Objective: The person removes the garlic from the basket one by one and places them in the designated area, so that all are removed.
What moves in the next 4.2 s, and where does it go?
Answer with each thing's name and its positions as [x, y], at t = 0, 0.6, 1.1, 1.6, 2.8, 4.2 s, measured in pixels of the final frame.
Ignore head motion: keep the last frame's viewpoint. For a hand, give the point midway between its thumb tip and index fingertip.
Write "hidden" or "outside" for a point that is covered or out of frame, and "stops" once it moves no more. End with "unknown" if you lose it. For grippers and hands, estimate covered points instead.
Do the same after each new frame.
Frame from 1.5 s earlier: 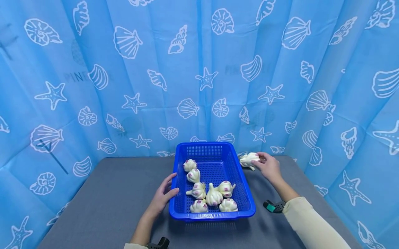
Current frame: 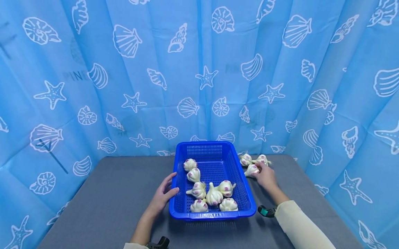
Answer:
right hand: [258, 170] [259, 165] [260, 156] [249, 147] [219, 156] [216, 183]

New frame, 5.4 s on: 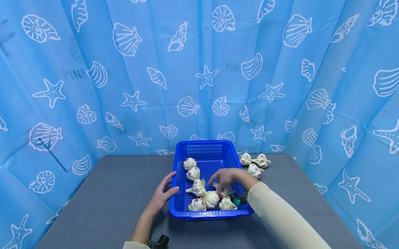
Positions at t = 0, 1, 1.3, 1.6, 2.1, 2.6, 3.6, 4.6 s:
white garlic bulb: [225, 189] [223, 173] [225, 164] [228, 157] [239, 150] [251, 151] [270, 164] [273, 176]
right hand: [217, 190] [219, 169] [222, 159] [226, 152] [239, 146] [253, 149] [273, 162] [274, 173]

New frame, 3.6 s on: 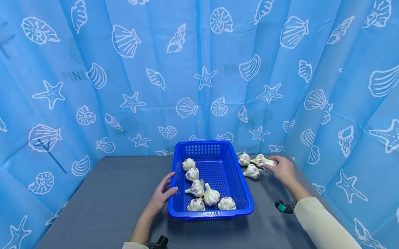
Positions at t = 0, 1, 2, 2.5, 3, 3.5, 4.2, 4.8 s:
white garlic bulb: [269, 164] [271, 176] [272, 174] [268, 172] stops
right hand: [271, 162] [273, 173] [278, 172] [274, 170] [275, 167] [272, 156] [249, 142] [226, 143]

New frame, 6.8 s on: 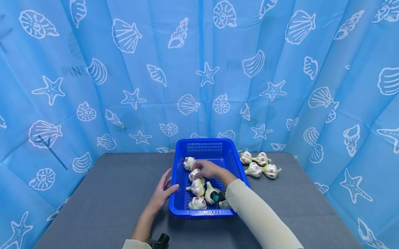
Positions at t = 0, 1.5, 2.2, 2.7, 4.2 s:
white garlic bulb: [195, 174] [205, 162] [225, 147] [245, 145] [287, 159]
right hand: [197, 174] [208, 160] [230, 145] [251, 143] [296, 160]

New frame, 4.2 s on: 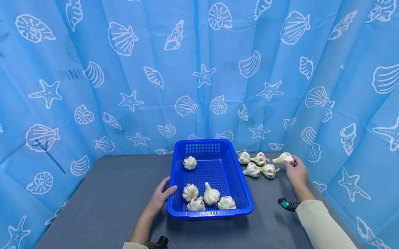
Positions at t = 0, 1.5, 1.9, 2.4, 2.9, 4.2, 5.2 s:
right hand: [293, 159] [288, 162] [287, 161] [291, 165] [288, 162] [238, 150] [209, 171]

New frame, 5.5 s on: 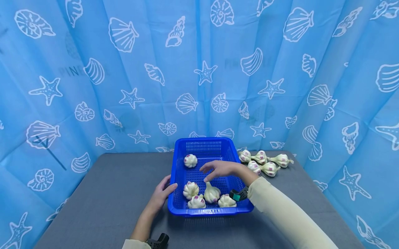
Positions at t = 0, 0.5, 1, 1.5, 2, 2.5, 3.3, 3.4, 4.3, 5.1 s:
white garlic bulb: [211, 194] [211, 194] [211, 192] [211, 192] [211, 188] [211, 172] [219, 152] [221, 150] [229, 158] [195, 173]
right hand: [205, 177] [204, 188] [209, 189] [210, 193] [211, 188] [212, 172] [221, 150] [223, 148] [246, 143] [233, 144]

